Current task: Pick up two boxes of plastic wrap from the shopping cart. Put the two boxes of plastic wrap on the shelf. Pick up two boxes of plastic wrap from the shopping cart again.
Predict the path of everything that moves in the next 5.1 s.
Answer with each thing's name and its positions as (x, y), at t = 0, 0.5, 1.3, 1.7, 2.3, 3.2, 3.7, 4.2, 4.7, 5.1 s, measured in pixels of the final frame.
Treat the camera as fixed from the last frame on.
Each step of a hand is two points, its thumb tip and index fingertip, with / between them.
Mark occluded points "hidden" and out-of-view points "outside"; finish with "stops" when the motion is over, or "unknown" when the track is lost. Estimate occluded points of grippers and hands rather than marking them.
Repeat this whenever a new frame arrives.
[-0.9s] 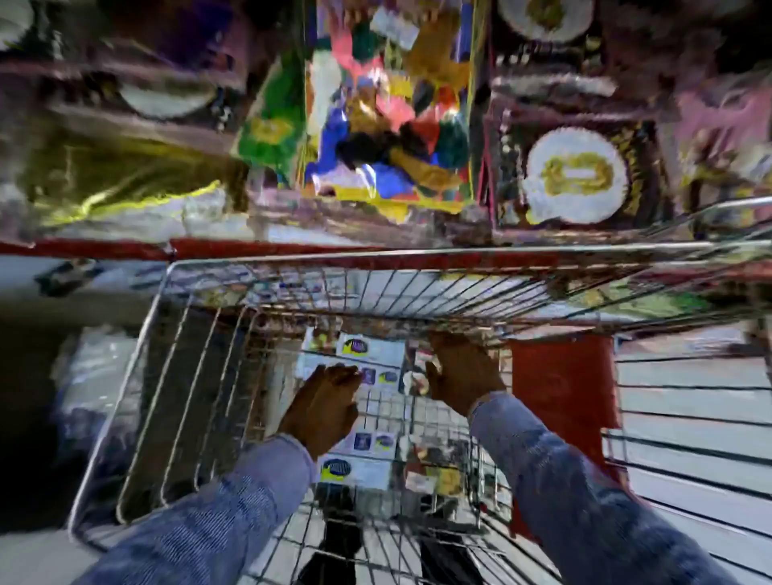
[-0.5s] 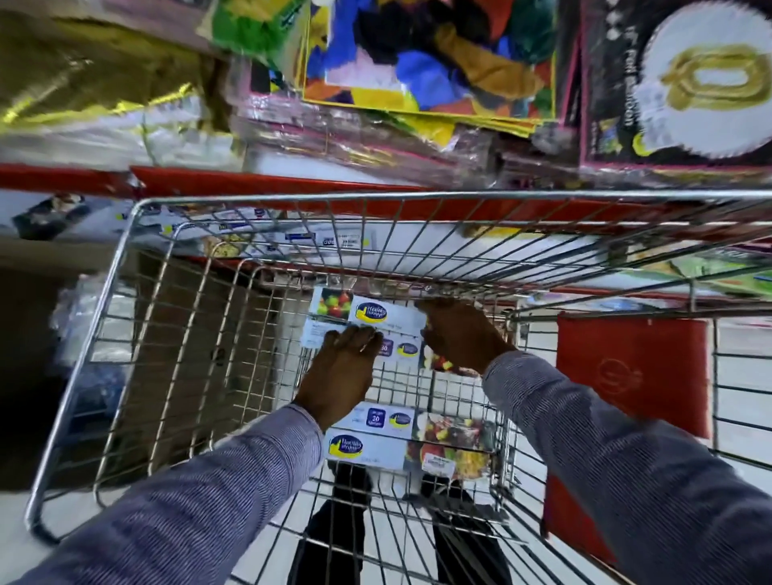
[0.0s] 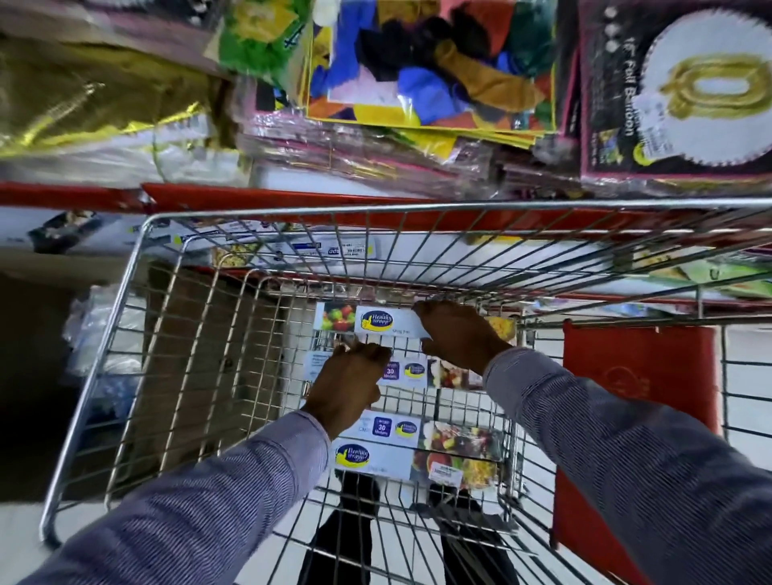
light blue plastic wrap box: (415, 323) (449, 260) hidden hidden hidden hidden hidden hidden hidden hidden
light blue plastic wrap box: (398, 370) (428, 424) hidden hidden hidden hidden hidden hidden hidden hidden
light blue plastic wrap box: (408, 432) (408, 432) (408, 432) (408, 432) (408, 432) (408, 432) (408, 432) (408, 432) (408, 432) (405, 417)
light blue plastic wrap box: (408, 463) (408, 463) (408, 463) (408, 463) (408, 463) (408, 463) (408, 463) (408, 463) (408, 463) (392, 469)
left hand: (364, 385)/(381, 349) (359, 515)/(383, 364) unknown
right hand: (427, 339)/(420, 298) (469, 333)/(468, 217) unknown

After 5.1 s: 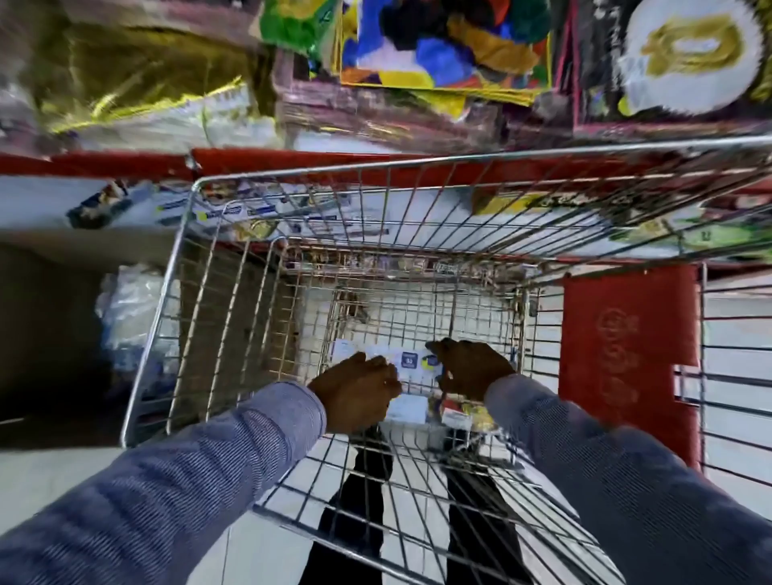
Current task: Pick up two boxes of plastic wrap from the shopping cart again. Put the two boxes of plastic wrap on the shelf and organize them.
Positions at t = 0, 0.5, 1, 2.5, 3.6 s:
light blue plastic wrap box: (420, 364) (435, 323) hidden hidden hidden
light blue plastic wrap box: (410, 409) (417, 402) (453, 333) hidden hidden
left hand: (382, 397)/(383, 388) (386, 407)/(397, 375) (400, 388)/(400, 256) unknown
right hand: (440, 378)/(430, 340) (442, 343)/(446, 304) (595, 83)/outside unknown

